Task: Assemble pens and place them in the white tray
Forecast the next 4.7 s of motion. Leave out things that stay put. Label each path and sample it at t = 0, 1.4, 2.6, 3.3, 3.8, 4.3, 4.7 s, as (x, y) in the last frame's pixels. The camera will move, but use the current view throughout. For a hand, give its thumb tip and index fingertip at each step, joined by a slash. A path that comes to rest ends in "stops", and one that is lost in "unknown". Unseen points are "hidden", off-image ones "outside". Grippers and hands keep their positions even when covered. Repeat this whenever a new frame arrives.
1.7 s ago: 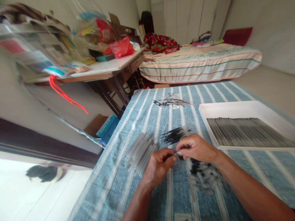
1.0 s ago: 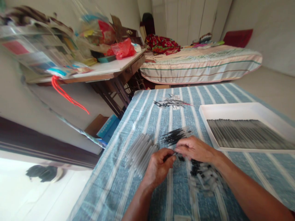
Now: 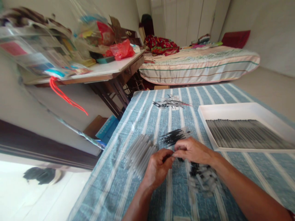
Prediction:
translucent grey pen barrel: (168, 158) (165, 149) (159, 149) (161, 152) (170, 162) (177, 170) (178, 170)
left hand: (173, 158)/(176, 159) (170, 150)/(167, 153) (162, 145)/(158, 147) (165, 148)/(161, 150) (174, 154)/(171, 155) (184, 167)/(184, 166) (186, 170)/(186, 172)
right hand: (173, 154)/(178, 157) (178, 144)/(182, 147) (186, 174)/(187, 173) (185, 166)/(189, 166) (186, 168)/(187, 164) (184, 169)/(184, 163) (188, 161)/(188, 158)

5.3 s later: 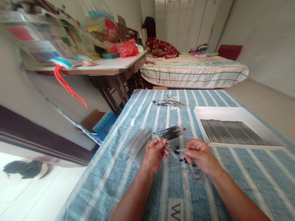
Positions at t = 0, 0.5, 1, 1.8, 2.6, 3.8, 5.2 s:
translucent grey pen barrel: (165, 145) (161, 143) (163, 143) (163, 144) (222, 119) (235, 129) hidden
translucent pen cap: (182, 150) (179, 151) (178, 151) (175, 151) hidden hidden hidden
left hand: (167, 140)/(166, 143) (163, 138)/(162, 140) (164, 139)/(163, 140) (167, 140)/(165, 142) (172, 139)/(171, 142) (174, 142)/(172, 143) (156, 148)/(154, 151)
right hand: (185, 152)/(187, 151) (182, 155)/(184, 153) (179, 154)/(181, 153) (176, 153)/(176, 155) (226, 128)/(225, 132) (230, 130)/(236, 137) (185, 154)/(185, 155)

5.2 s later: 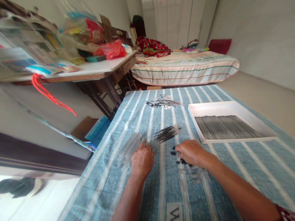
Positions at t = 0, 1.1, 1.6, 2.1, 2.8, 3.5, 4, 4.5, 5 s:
translucent grey pen barrel: (146, 149) (157, 159) (156, 159) (156, 162) (157, 166) (159, 162) (159, 164) (160, 165) (161, 169)
left hand: (151, 152)/(150, 155) (161, 147)/(160, 146) (161, 149)/(160, 149) (166, 153)/(164, 153) (167, 155)/(167, 155) (165, 153)/(164, 151) (167, 155)/(165, 153) (167, 153)/(167, 153) (168, 155)/(168, 156)
right hand: (181, 155)/(181, 156) (176, 140)/(176, 142) (177, 142)/(176, 143) (181, 135)/(178, 135) (179, 138)/(175, 139) (178, 150)/(180, 152) (175, 152)/(175, 154) (169, 154)/(169, 151) (170, 157)/(166, 156)

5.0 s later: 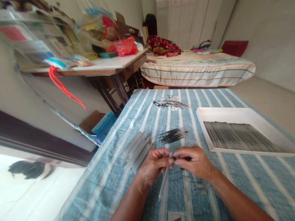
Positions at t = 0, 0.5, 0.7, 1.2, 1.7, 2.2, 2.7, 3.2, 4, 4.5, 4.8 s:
translucent grey pen barrel: (166, 174) (170, 172) (169, 172) (168, 173) (167, 174) (166, 176) (166, 175) (166, 175) (167, 175) (170, 172) (165, 159)
left hand: (174, 160)/(174, 160) (179, 167)/(178, 164) (179, 168)/(178, 164) (179, 167)/(178, 165) (180, 168)/(178, 167) (182, 171)/(179, 171) (181, 172)/(176, 171) (182, 172)/(178, 171) (182, 171)/(177, 169) (181, 171)/(177, 173) (173, 155)/(168, 158)
right hand: (176, 162)/(172, 160) (178, 157)/(178, 155) (178, 157)/(179, 155) (178, 158)/(179, 157) (177, 160)/(178, 158) (178, 162)/(180, 164) (176, 159)/(183, 168) (176, 161)/(181, 166) (178, 155)/(182, 164) (178, 153)/(184, 161) (187, 175)/(192, 175)

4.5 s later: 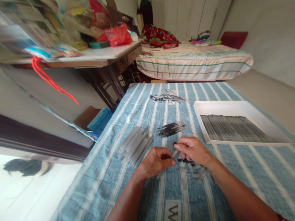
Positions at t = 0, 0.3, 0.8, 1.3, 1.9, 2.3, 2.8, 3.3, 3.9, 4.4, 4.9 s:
translucent grey pen barrel: (166, 165) (162, 152) (157, 144) (160, 146) (157, 143) (156, 141) (183, 129) (233, 120) (238, 126) hidden hidden
translucent pen cap: hidden hidden (176, 165) (171, 160) (168, 155) (166, 151) hidden hidden hidden hidden hidden
left hand: (177, 163)/(173, 165) (169, 148)/(164, 151) (158, 138)/(157, 142) (162, 140)/(160, 143) (158, 137)/(156, 140) (159, 138)/(157, 140) (166, 139)/(167, 142) (166, 141)/(164, 142) (161, 138)/(159, 138) (142, 138)/(143, 139) (146, 146)/(146, 148)
right hand: (174, 146)/(180, 154) (183, 167)/(187, 167) (179, 167)/(181, 167) (172, 166)/(176, 165) (169, 157)/(172, 161) (169, 154)/(172, 160) (190, 137)/(190, 142) (236, 126)/(236, 128) (234, 128)/(236, 132) (217, 131)/(218, 137) (180, 137)/(181, 140)

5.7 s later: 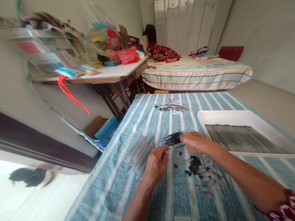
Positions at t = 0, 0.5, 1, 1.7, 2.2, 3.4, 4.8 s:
translucent grey pen barrel: (160, 158) (162, 161) (166, 156) (167, 158) (168, 160) (172, 163) (171, 165)
black ink refill: (179, 147) (176, 148) (172, 145) hidden hidden hidden hidden
small black end plug: hidden hidden hidden (180, 154) (181, 146) (180, 150) (182, 155)
left hand: (167, 155)/(170, 151) (170, 158)/(175, 155) (173, 153)/(172, 150) (173, 154)/(172, 150) (177, 157)/(177, 155) (180, 159)/(181, 158) (181, 163)/(182, 162)
right hand: (189, 144)/(188, 146) (190, 143)/(186, 144) (183, 147)/(180, 148) (184, 153)/(183, 157) (182, 147)/(180, 146) (181, 150)/(180, 150) (181, 154)/(185, 160)

